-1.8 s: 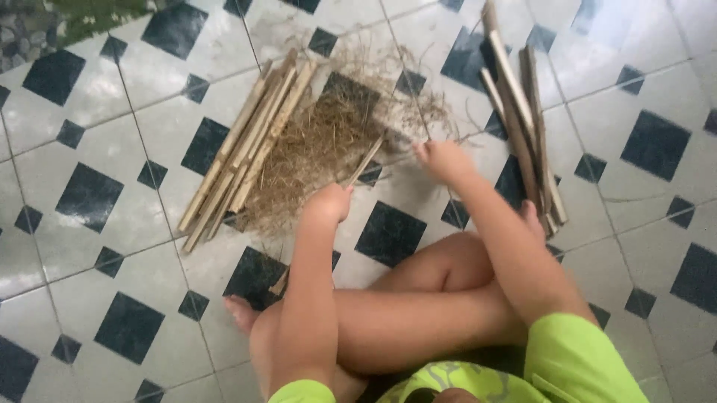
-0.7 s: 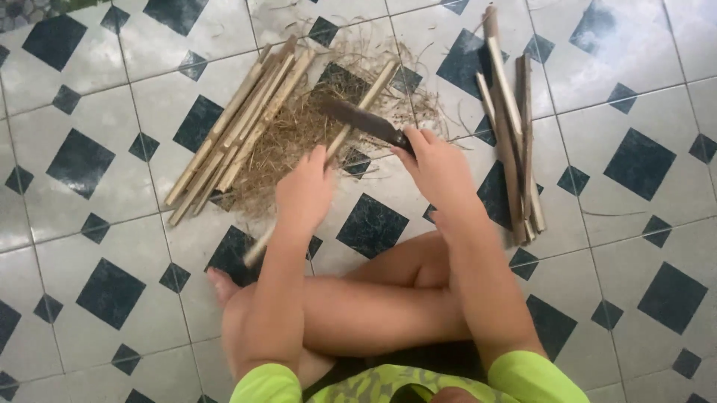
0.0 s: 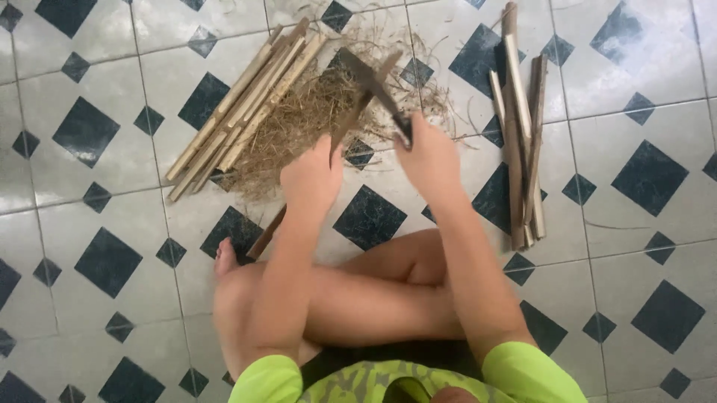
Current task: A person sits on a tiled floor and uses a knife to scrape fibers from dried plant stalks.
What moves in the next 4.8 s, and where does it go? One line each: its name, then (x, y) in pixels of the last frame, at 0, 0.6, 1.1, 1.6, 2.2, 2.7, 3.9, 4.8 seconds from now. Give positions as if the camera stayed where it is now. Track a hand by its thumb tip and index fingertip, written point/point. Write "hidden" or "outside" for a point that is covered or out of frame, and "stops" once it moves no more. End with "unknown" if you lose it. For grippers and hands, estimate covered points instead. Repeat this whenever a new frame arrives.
dark-handled knife: (380, 93) (371, 123) (365, 117) (425, 100) (392, 111) (398, 115) (410, 99) (413, 94)
thin bamboo strip: (327, 153) (321, 168) (341, 146) (344, 156) (345, 158) stops
left hand: (340, 149)/(327, 141) (331, 166)/(320, 164) (346, 147)/(346, 155) (346, 162)/(347, 146) (347, 162)/(346, 151) (357, 164)/(350, 153) (355, 170)/(354, 150) (365, 152)/(358, 164)
right hand: (393, 139)/(410, 131) (387, 148)/(401, 142) (387, 146)/(397, 135) (429, 118)/(436, 117) (410, 137)/(410, 126) (407, 139)/(411, 133) (424, 131)/(428, 125) (422, 126)/(429, 124)

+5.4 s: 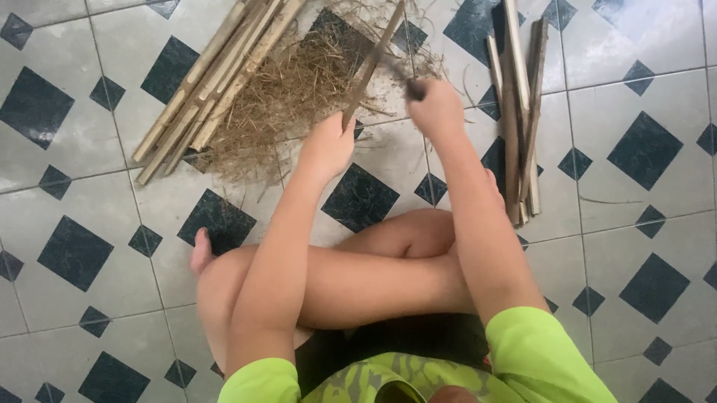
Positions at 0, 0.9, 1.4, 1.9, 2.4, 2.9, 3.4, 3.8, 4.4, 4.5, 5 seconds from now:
dark-handled knife: (397, 72) (388, 80) (389, 79) (418, 56) (397, 82) (404, 68) (406, 57) (372, 98) (366, 92) (392, 73) (366, 98)
thin bamboo strip: (342, 127) (350, 137) (349, 139) (351, 139) (354, 140) (356, 145) (346, 134) stops
left hand: (350, 121)/(351, 131) (355, 136)/(345, 133) (354, 137)/(346, 135) (357, 140)/(348, 131) (362, 136)/(354, 136) (363, 146)/(355, 150) (356, 130)/(349, 145) (354, 128)/(348, 138) (346, 132)/(335, 129) (351, 134)/(344, 132) (352, 135)/(342, 132)
right hand: (409, 99)/(412, 95) (404, 100)/(410, 95) (400, 104)/(401, 99) (422, 82)/(423, 86) (406, 103)/(408, 99) (414, 93)/(413, 89) (413, 88)/(414, 86) (390, 117)/(391, 120) (391, 111)/(392, 113) (406, 92)/(405, 96) (386, 119)/(388, 116)

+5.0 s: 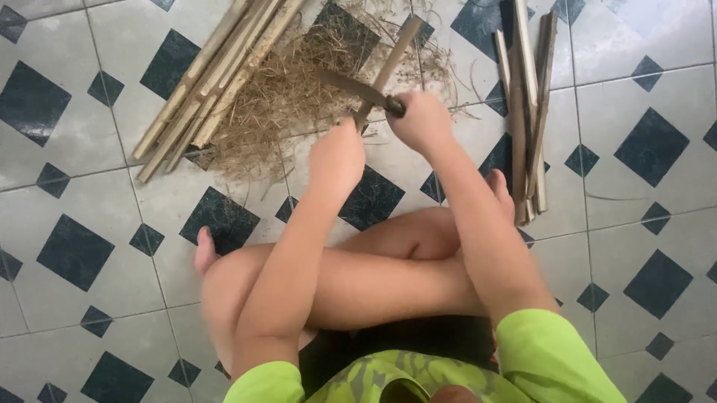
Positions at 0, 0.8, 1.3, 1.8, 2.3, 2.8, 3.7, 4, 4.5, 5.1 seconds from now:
dark-handled knife: (371, 95) (374, 88) (394, 69) (391, 79) (379, 90) (400, 57) stops
left hand: (357, 133)/(346, 130) (348, 123)/(338, 122) (351, 120)/(342, 127) (353, 119)/(344, 128) (355, 120)/(348, 130) (350, 126)/(346, 131) (345, 121)/(338, 126) (343, 119)/(334, 121) stops
right hand: (391, 116)/(393, 113) (398, 113)/(396, 113) (412, 101)/(414, 98) (403, 103)/(407, 96) (405, 111)/(408, 105) (416, 89)/(426, 90) (417, 95)/(424, 93) (413, 97)/(424, 95) (413, 95)/(423, 95) (415, 90)/(425, 100)

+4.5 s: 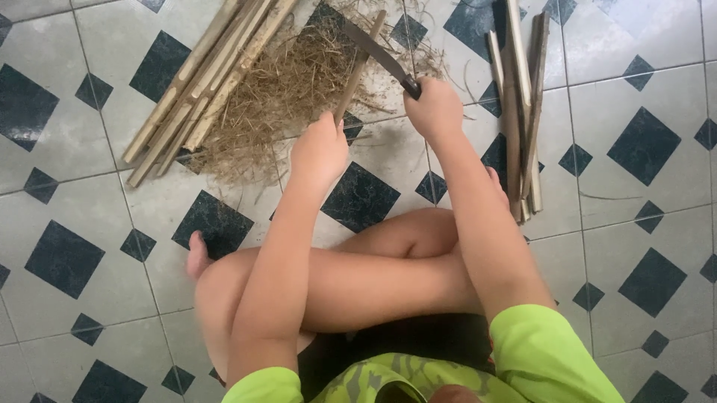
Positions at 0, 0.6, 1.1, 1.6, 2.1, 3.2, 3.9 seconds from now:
dark-handled knife: (389, 63) (391, 61) (392, 61) (382, 74) (374, 80) (395, 78) (380, 87)
thin bamboo strip: (334, 127) (333, 126) (334, 125) (340, 128) stops
left hand: (337, 119)/(326, 119) (339, 123)/(327, 122) (339, 123)/(327, 121) (344, 123)/(338, 129) (347, 126)/(337, 128) stops
right hand: (406, 96)/(416, 96) (407, 91)/(418, 101) (409, 89)/(417, 102) (398, 98)/(402, 106) (394, 101)/(398, 108) (403, 98)/(405, 96) (399, 108)/(403, 113)

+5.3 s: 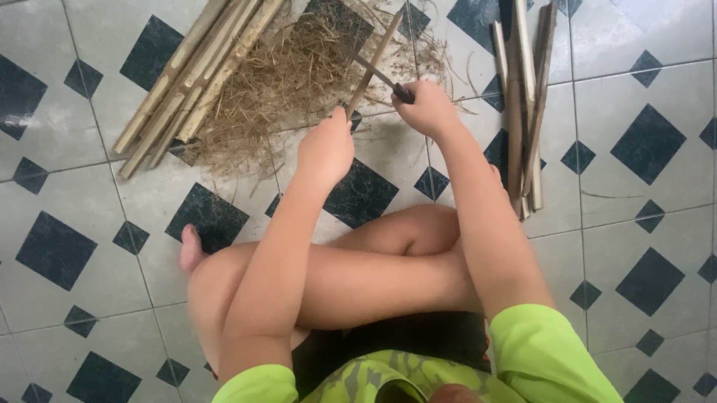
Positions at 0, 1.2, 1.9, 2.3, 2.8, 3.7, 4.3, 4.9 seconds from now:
dark-handled knife: (384, 78) (380, 78) (371, 83) (377, 77) (365, 88) stops
right hand: (397, 98)/(404, 111) (385, 96)/(398, 104) (386, 93)/(399, 102) (391, 87)/(399, 99) (377, 95)/(395, 108) (380, 93)/(396, 106) stops

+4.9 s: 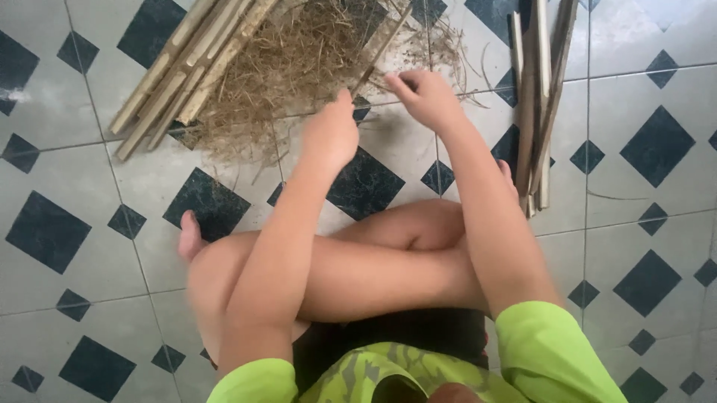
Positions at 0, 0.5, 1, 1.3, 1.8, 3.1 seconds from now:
dark-handled knife: (376, 71) (379, 72) (381, 66) (392, 59) (394, 54) (387, 63)
left hand: (346, 115)/(346, 110) (343, 109)/(338, 105) (340, 116)/(334, 94) (349, 108)/(341, 113) stops
right hand: (390, 77)/(406, 102) (395, 82)/(411, 104) (397, 78)/(410, 101) (401, 68)/(411, 95) (405, 64)/(417, 93) (401, 74)/(416, 100)

